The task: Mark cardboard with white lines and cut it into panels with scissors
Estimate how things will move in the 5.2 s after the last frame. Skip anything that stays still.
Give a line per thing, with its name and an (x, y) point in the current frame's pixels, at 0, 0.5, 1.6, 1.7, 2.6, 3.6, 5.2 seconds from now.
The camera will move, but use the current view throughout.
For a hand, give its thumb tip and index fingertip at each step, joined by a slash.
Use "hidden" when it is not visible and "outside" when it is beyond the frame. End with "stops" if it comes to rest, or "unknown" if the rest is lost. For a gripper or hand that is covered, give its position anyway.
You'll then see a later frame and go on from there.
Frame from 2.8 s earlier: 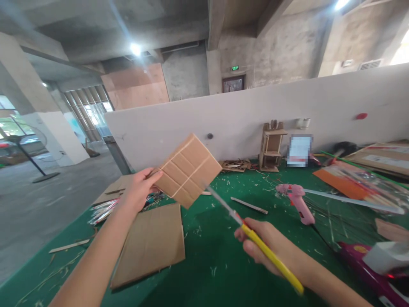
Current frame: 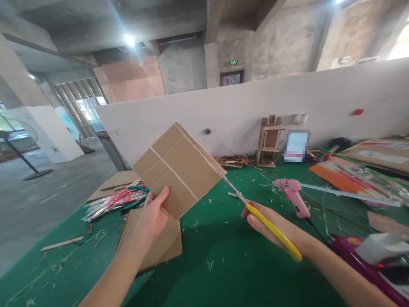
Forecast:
cardboard panel marked with white lines: (178, 170) (180, 169) (184, 172) (184, 172) (191, 176) (194, 176) (137, 161)
left hand: (168, 188)/(164, 180) (170, 188)/(166, 180) (174, 190)/(171, 179) (174, 190)/(170, 179) (178, 193)/(176, 180) (181, 195)/(180, 181) (146, 180)/(143, 176)
right hand: (245, 215)/(245, 219) (244, 212)/(248, 220) (246, 211)/(258, 225) (246, 210)/(261, 226) (248, 213)/(264, 228) (249, 217)/(255, 231) (247, 219)/(245, 228)

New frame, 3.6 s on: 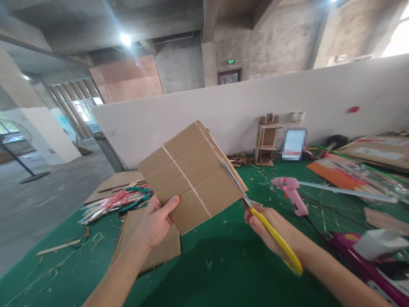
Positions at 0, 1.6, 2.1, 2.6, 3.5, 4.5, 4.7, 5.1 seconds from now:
cardboard panel marked with white lines: (192, 177) (133, 162) (210, 216) (192, 187) (226, 174) (179, 143) (187, 141) (202, 148)
scissors with yellow and red handles: (256, 212) (252, 214) (260, 205) (269, 196) (277, 196) (259, 209) (254, 212) (255, 217)
left hand: (178, 196)/(177, 181) (142, 181)/(140, 177) (178, 212)/(193, 206) (167, 195)/(169, 183) (182, 196)/(181, 192) (154, 155)/(150, 152) (159, 154)/(152, 152) (171, 156)/(165, 154)
right hand: (247, 216)/(253, 230) (245, 219)/(244, 227) unknown

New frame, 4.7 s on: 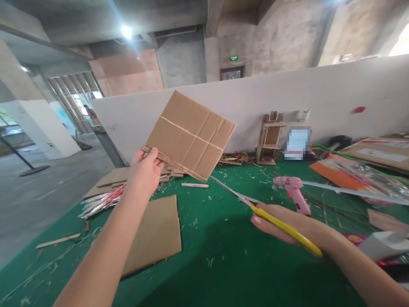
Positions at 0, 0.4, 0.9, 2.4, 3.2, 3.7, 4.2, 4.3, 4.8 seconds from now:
cardboard panel marked with white lines: (190, 136) (206, 144) (206, 146) (196, 145) (200, 145) stops
scissors with yellow and red handles: (258, 211) (258, 216) (255, 217) stops
left hand: (161, 149)/(154, 147) (173, 152)/(168, 150) (172, 153)/(167, 152) (163, 151)/(158, 150) (167, 152)/(162, 151) stops
right hand: (252, 219)/(264, 229) (249, 223)/(259, 230) (244, 222)/(257, 228) (248, 229)/(257, 232) (246, 229)/(257, 232) (247, 229)/(257, 232) (246, 227)/(259, 230) stops

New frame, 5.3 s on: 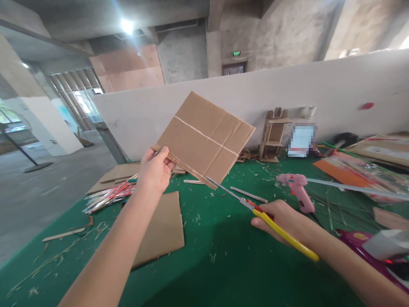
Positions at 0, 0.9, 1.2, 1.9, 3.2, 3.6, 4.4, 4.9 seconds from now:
cardboard panel marked with white lines: (204, 140) (211, 140) (214, 142) (219, 142) (221, 144) (222, 141) (228, 144) (229, 146)
left hand: (170, 149)/(164, 148) (175, 149)/(169, 148) (178, 150)/(172, 150) (181, 150)/(175, 150) (182, 149)/(176, 151) (184, 149)/(176, 152) (188, 151)/(184, 151) (190, 153)/(186, 151)

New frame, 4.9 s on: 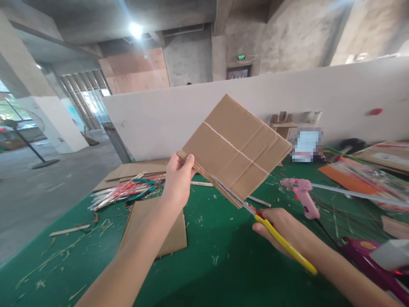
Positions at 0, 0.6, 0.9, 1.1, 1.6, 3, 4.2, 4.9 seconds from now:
cardboard panel marked with white lines: (235, 149) (230, 153) (221, 150) (218, 151) (223, 184) (251, 178) (212, 144) (216, 143)
scissors with yellow and red handles: (259, 219) (254, 222) (253, 224) (259, 217) (287, 195) (321, 189) (265, 203) (262, 205)
left hand: (197, 155)/(193, 152) (194, 155)/(190, 156) (190, 155)/(182, 157) (190, 156)/(183, 157) (192, 166)/(192, 164) (212, 155)/(225, 164) (202, 162)/(197, 155) (203, 159)/(200, 152)
right hand: (251, 222)/(267, 232) (246, 224)/(264, 236) (246, 230)/(266, 236) (252, 229)/(264, 235) (271, 189)/(256, 197) (285, 189)/(276, 181) (254, 205)/(251, 208) (253, 208)/(251, 211)

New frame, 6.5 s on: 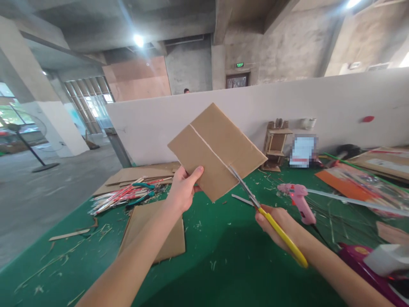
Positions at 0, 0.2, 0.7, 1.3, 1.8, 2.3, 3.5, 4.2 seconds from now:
cardboard panel marked with white lines: (216, 152) (219, 152) (221, 154) (224, 152) (228, 156) (230, 154) (226, 161) (228, 162)
scissors with yellow and red handles: (263, 211) (264, 213) (266, 212) (267, 212) (265, 213) (269, 214) (264, 218) (264, 222)
left hand: (205, 167)/(201, 163) (207, 169)/(204, 165) (209, 171)/(208, 166) (212, 172)/(209, 165) (214, 174)/(211, 167) (215, 175)/(214, 169) (210, 169)/(208, 159) (212, 171)/(209, 158)
right hand: (253, 214)/(263, 228) (255, 219)/(258, 225) (255, 212)/(268, 225) (256, 212)/(267, 225) (256, 216)/(261, 224) (257, 214)/(270, 228) (254, 220)/(260, 231) (252, 220)/(267, 238)

